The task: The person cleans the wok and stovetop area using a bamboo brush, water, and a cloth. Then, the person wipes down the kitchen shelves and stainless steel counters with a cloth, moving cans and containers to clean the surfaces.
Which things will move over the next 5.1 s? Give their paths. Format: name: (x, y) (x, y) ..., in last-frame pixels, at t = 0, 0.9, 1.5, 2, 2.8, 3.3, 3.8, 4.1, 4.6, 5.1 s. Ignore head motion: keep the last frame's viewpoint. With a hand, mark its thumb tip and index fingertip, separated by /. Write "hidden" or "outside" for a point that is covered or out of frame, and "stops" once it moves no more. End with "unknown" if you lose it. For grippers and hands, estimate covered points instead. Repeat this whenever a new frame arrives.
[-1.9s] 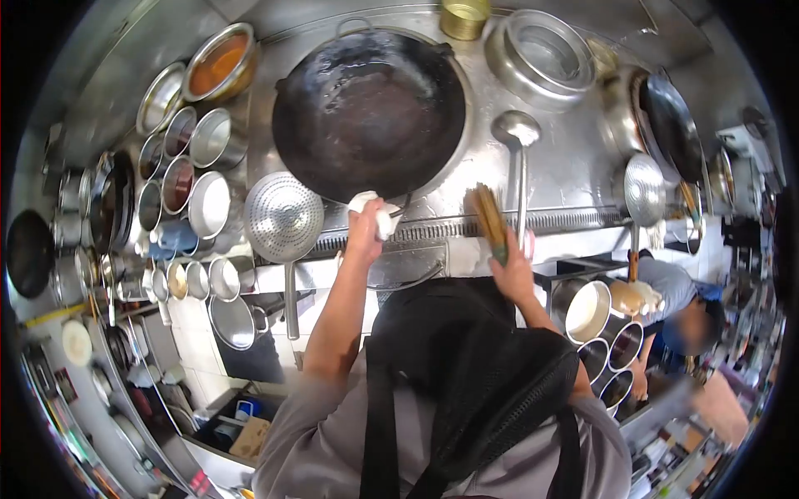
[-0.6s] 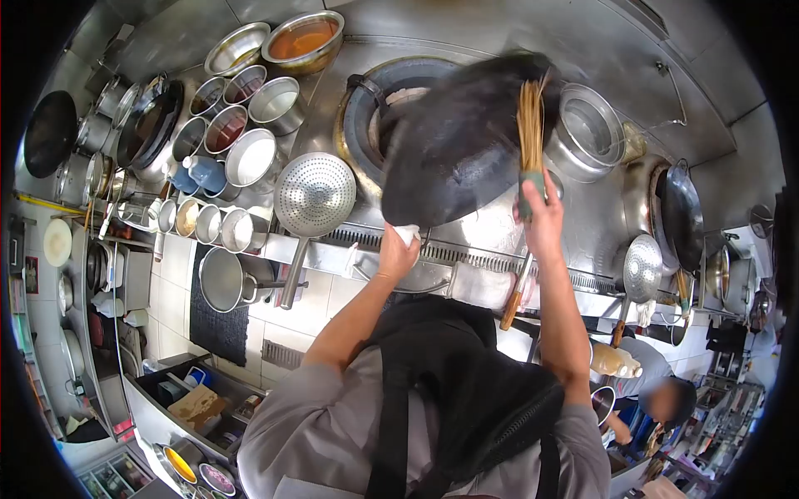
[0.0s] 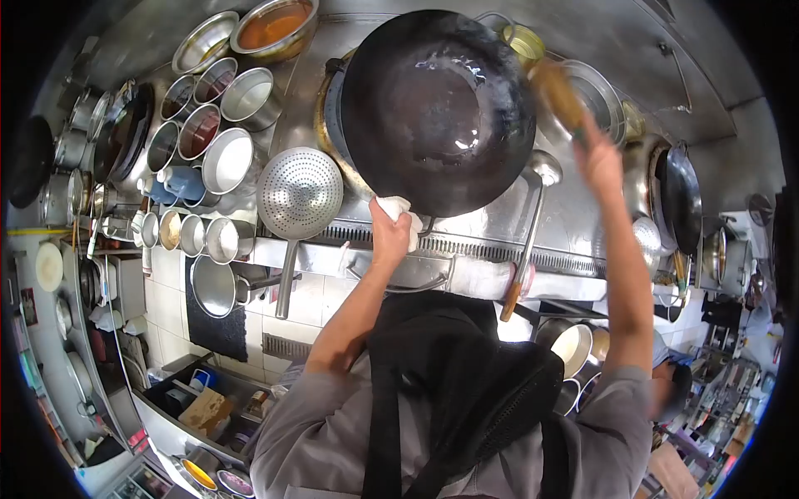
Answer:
large black wok: (437, 112) (404, 113) (409, 122) stops
bamboo brush with green-wrapped handle: (562, 100) (410, 134) (497, 254) (511, 246) (497, 236) (494, 234) (498, 242) stops
small folded white cloth: (402, 220) (394, 206) (308, 266) (319, 255) (320, 250) (317, 267) (326, 247) (326, 246) (327, 265) (367, 285)
left hand: (404, 215)/(386, 197) (388, 186)/(369, 197) (316, 263)/(296, 243) (328, 262)/(308, 241) (328, 257)/(309, 245) (328, 315)/(316, 311) (323, 249)/(303, 241) (334, 255)/(310, 244) (329, 269)/(313, 257) (368, 283)/(360, 274)
right hand: (578, 144)/(586, 115) (415, 158)/(414, 131) (495, 288)/(514, 256) (487, 286)/(509, 263) (482, 262)/(493, 243) (473, 268)/(479, 255) (510, 303)/(513, 291) (506, 328)/(508, 318) (451, 361)/(455, 350) (459, 390)/(463, 382)

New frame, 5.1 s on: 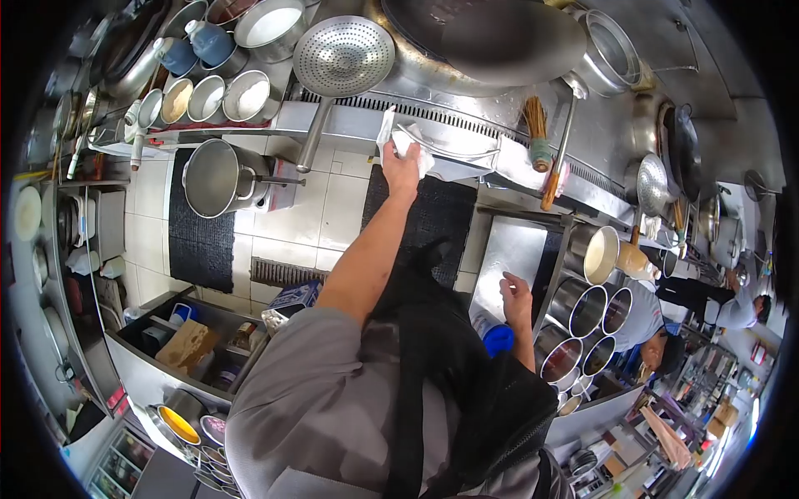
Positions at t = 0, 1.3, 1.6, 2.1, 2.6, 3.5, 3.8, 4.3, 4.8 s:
small folded white cloth: (412, 150) (420, 178) (409, 107) (466, 136) (481, 121) (358, 119) stops
large white towel with pink edge: (449, 168) (449, 168) (449, 168) (449, 168) (449, 168) (449, 168) (430, 160) (435, 170) (436, 172)
left hand: (416, 145)/(404, 139) (426, 176)/(420, 164) (418, 110)/(402, 86) (472, 146)/(466, 122) (498, 116)/(480, 107) (363, 174)/(342, 161) (358, 165)/(338, 154) (356, 176)/(346, 144) (425, 185)/(410, 182)
right hand: (503, 281)/(505, 274) (510, 284)/(511, 277) (511, 280)/(511, 273) (507, 297)/(508, 291) (516, 275)/(517, 269) (455, 236)/(460, 224) (436, 168)/(450, 170) (445, 185)/(442, 182) (445, 184)/(429, 183)

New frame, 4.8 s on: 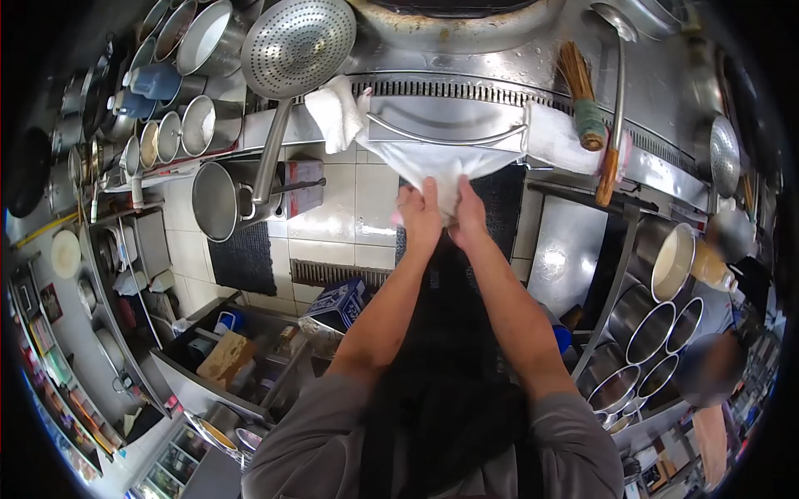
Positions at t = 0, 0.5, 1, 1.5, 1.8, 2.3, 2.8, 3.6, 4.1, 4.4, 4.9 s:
large black wok: (452, 5) (452, 5) (452, 5) (452, 5) (452, 5) (452, 5) (452, 5) outside (547, 10) stops
large white towel with pink edge: (439, 168) (452, 165) (474, 172) (458, 158) (459, 161) (457, 160) (457, 160) (457, 160) hidden hidden hidden
left hand: (435, 183)/(419, 179) (457, 165)/(459, 170) (466, 174)/(466, 166) (466, 152)/(457, 158) (467, 151)/(457, 148) (397, 209)/(386, 205) (432, 242)/(425, 236) (495, 17)/(491, 3) (602, 114)/(611, 97) (517, 285)/(518, 272) (472, 299)/(471, 291)
right hand: (462, 177)/(443, 177) (452, 187)/(465, 190) (446, 198)/(429, 202) (429, 201)/(436, 197) (431, 197)/(433, 201) (479, 270)/(489, 244) (517, 342)/(516, 343) (546, 374)/(543, 372) (440, 388)/(437, 384) (384, 365)/(385, 361) (388, 353)/(378, 350)

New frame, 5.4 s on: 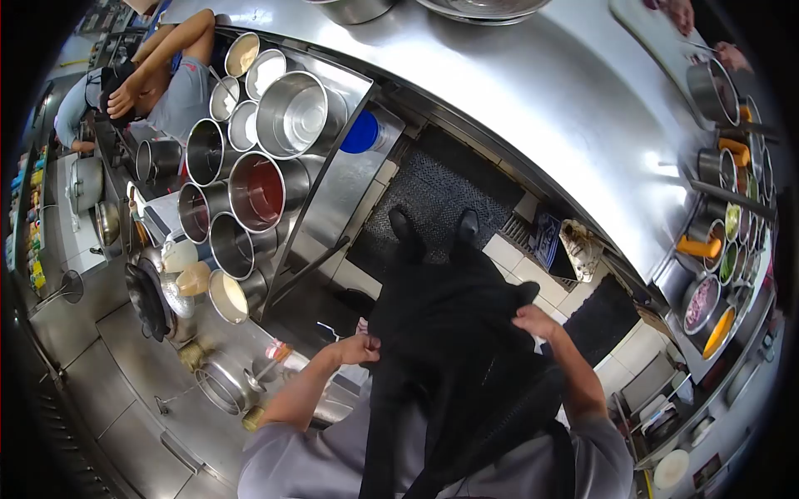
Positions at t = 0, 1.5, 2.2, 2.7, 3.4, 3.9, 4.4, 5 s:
crumpled white wiping cloth: hidden (498, 105) (522, 129) (523, 104) (488, 101) (488, 117) (574, 130) (577, 205)
left hand: (378, 353)/(371, 352) (445, 232)/(446, 223) (439, 213)/(438, 207) (434, 207)/(434, 204) unknown
right hand: (512, 322)/(518, 326) (492, 120)/(491, 104) (505, 133)/(516, 119) (499, 100)/(509, 87) (465, 105)/(471, 89) (467, 128)/(472, 110) (555, 118)/(571, 114) (565, 201)/(577, 197)

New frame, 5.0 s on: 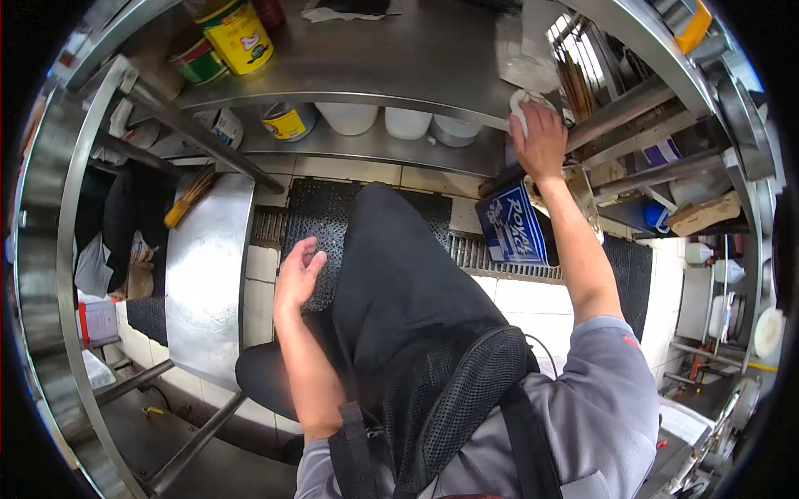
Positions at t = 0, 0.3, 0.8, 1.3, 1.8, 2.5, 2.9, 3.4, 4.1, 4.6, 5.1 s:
crumpled white wiping cloth: (529, 112) (405, 91) (270, 86) (445, 94) (380, 60) (273, 50) (255, 68) (455, 82) (344, 74) (280, 54) (289, 51)
tall yellow can: (235, 34) (235, 34) (235, 34) (235, 34) (238, 40) (199, 161) (173, 134) (289, 25) (438, 21) stops
green and red can with gold lid: (197, 60) (197, 60) (197, 60) (197, 60) (197, 60) (197, 60) (197, 60) (197, 60) (203, 43) (206, 47) (215, 63)
left hand: (322, 255)/(313, 241) (285, 279)/(273, 260) (279, 304)/(268, 290) (269, 270)/(256, 247) (245, 18)/(189, 20) (212, 158)/(151, 163) (188, 131)/(126, 143) (312, 3)/outside (220, 30)/(173, 48) (217, 37)/(184, 50) (225, 61)/(192, 79)
right hand: (510, 119)/(522, 102) (380, 105)/(385, 81) (260, 106)/(253, 91) (422, 115)/(424, 76) (357, 63)/(361, 44) (247, 56)/(256, 41) (231, 89)/(232, 73) (436, 109)/(431, 75) (320, 92)/(320, 64) (261, 60)/(262, 46) (271, 59)/(274, 47)

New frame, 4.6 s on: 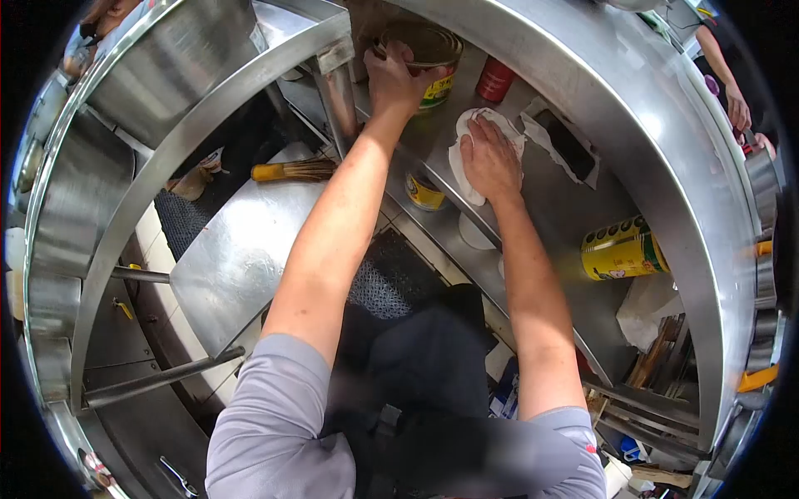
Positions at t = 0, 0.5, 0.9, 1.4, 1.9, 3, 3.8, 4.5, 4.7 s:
crumpled white wiping cloth: (486, 150) (494, 153) (501, 172) (485, 143) (448, 79) (420, 109) (452, 94) (471, 67) (444, 82)
green and red can with gold lid: (421, 65) (429, 107) (439, 123) (408, 160) (355, 227) (329, 237) (325, 244) stops
left hand: (445, 75)/(403, 53) (448, 132)/(401, 116) (437, 139)/(378, 127) (384, 184)/(366, 169) (325, 245)/(319, 219) (294, 267)/(316, 240) (292, 268)/(312, 243) stops
right hand: (466, 141)/(474, 122) (474, 146)/(483, 132) (483, 162)/(490, 146) (461, 138)/(466, 121) (445, 65)/(456, 60) (416, 108)/(402, 99) (442, 89)/(450, 75) (458, 64)/(464, 60) (433, 84)/(432, 75)

